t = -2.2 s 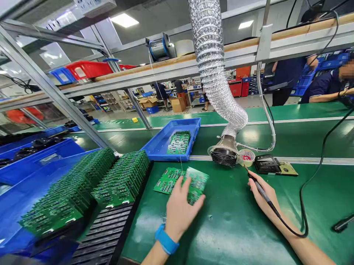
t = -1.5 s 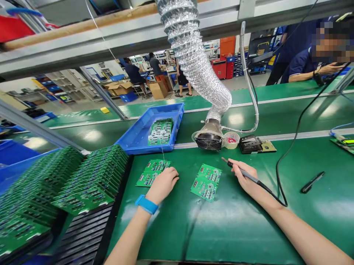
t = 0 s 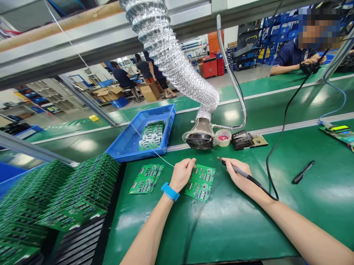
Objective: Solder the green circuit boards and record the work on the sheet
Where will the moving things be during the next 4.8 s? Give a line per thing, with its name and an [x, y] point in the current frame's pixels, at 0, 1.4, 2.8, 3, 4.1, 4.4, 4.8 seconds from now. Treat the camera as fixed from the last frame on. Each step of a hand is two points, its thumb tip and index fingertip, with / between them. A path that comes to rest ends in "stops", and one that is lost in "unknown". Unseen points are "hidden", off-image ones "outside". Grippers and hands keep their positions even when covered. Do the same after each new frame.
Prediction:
soldering iron: [239, 172] [241, 177] [240, 181] [240, 179] [233, 185] [232, 186] [231, 191]
solder wire: [143, 138] [146, 120] [148, 122] [149, 122] [144, 125] stops
left hand: [196, 161]/[196, 170] [202, 168]/[202, 171] [205, 170]/[205, 173] [205, 170]/[205, 174] [200, 176]/[202, 179] stops
right hand: [228, 162]/[221, 160] [229, 169]/[224, 178] [227, 172]/[223, 182] [229, 170]/[224, 179] [220, 176]/[216, 183] [219, 177]/[215, 184] [218, 181]/[215, 187]

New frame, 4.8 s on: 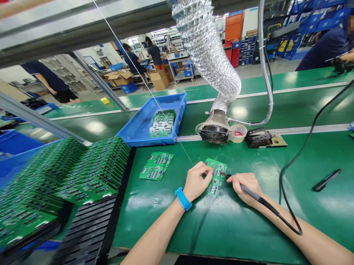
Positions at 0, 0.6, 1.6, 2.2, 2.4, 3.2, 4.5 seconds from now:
green circuit board: [216, 177] [216, 177] [216, 177] [214, 174] [213, 168] stops
soldering iron: [248, 191] [247, 191] [247, 193] [252, 190] [251, 188] [239, 180] [254, 177]
left hand: [212, 170]/[215, 173] [214, 173]/[217, 176] [215, 174]/[216, 176] [215, 196]/[215, 176] [218, 187]/[215, 169] [210, 169]/[210, 173] [212, 167]/[210, 172]
right hand: [233, 178]/[229, 183] [233, 179]/[228, 185] [232, 181]/[228, 187] [238, 178]/[231, 185] [238, 175]/[232, 181] [230, 171]/[228, 173] [242, 167]/[237, 178]

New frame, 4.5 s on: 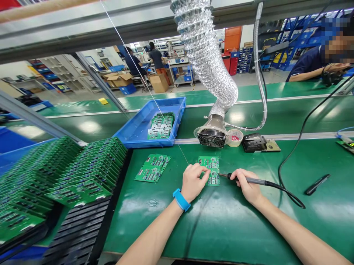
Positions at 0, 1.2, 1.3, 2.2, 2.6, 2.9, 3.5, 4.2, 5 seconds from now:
soldering iron: [249, 180] [244, 185] [244, 185] [242, 195] [241, 198] [242, 199] [239, 205] [242, 197] [255, 172]
solder wire: [160, 111] [160, 112] [160, 112] [161, 113] [161, 112] [162, 112] [162, 111] [162, 112] [147, 114]
left hand: [209, 170]/[207, 175] [206, 173]/[205, 177] [206, 173]/[206, 177] [208, 176]/[207, 181] [208, 176]/[206, 181] [209, 178]/[207, 182] [211, 179]/[208, 184] [211, 178]/[209, 183] [191, 159]/[190, 159]
right hand: [237, 170]/[232, 181] [231, 176]/[227, 186] [231, 177]/[227, 187] [229, 185]/[226, 193] [229, 187]/[225, 195] [231, 189]/[226, 197] [228, 195]/[225, 201] [230, 187]/[227, 196] [245, 158]/[240, 153]

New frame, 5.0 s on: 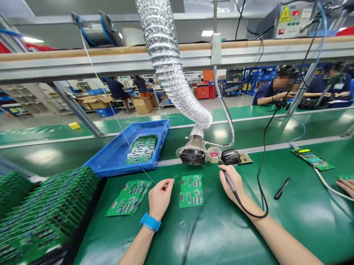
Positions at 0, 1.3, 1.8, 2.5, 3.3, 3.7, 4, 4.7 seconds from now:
green circuit board: [191, 191] [29, 248] outside [15, 255] stops
green circuit board: [128, 198] [128, 198] [128, 198] [128, 198] [171, 203] [194, 206] stops
soldering iron: [230, 184] hidden hidden [224, 187] [223, 187] [222, 185] [222, 186] [217, 198]
solder wire: [126, 140] [140, 148] [140, 148] [140, 148] [140, 148] [166, 167] [166, 162] [148, 138]
left hand: [172, 180]/[172, 181] [54, 238]/outside [44, 233]/outside [116, 213]/[92, 201] unknown

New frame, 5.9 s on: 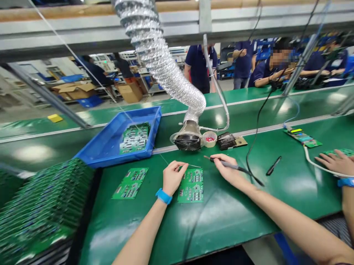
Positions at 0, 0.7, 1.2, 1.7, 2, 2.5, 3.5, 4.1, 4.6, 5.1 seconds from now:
soldering iron: [227, 164] [223, 171] [224, 172] [224, 171] [224, 170] [224, 171] [220, 184] [220, 184] [220, 184] [221, 188]
left hand: [187, 165]/[186, 167] [188, 166]/[188, 170] [190, 168]/[189, 171] [192, 168]/[191, 171] [192, 168]/[192, 171] [191, 168]/[191, 171] [189, 176]/[189, 181] [191, 178]/[192, 182] [189, 179]/[192, 182] [192, 182]/[194, 184]
right hand: [215, 160]/[210, 160] [214, 169]/[210, 171] [214, 169]/[210, 172] [214, 168]/[210, 172] [215, 168]/[210, 171] [215, 167]/[211, 170] [208, 177]/[203, 181] [208, 178]/[204, 182] [210, 177]/[205, 182] [208, 180]/[203, 185]

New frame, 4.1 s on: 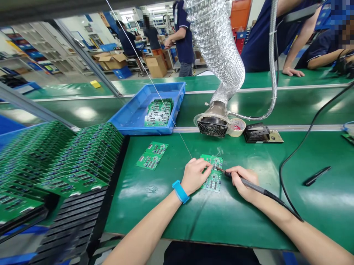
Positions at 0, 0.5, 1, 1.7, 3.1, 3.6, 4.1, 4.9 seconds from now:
green circuit board: [212, 174] [212, 174] [212, 174] [212, 174] [212, 174] [212, 174] [212, 174] [207, 149]
soldering iron: [246, 183] [247, 183] [247, 187] [245, 189] [256, 191] [255, 192] [256, 192] [245, 165]
solder wire: [163, 102] [161, 100] [165, 99] [143, 91] [161, 105] [163, 104] [157, 104] [154, 102]
left hand: [212, 165]/[211, 170] [209, 167]/[212, 170] [213, 170]/[214, 173] [192, 154]/[191, 157] [213, 177]/[211, 183] [214, 178]/[212, 182] [213, 195]/[210, 183] [207, 157]/[207, 154]
right hand: [233, 172]/[226, 174] [235, 172]/[228, 174] [233, 174]/[225, 178] [232, 177]/[225, 179] [241, 181]/[233, 186] [239, 182]/[232, 187] [241, 181]/[233, 187] [234, 159]/[230, 153]

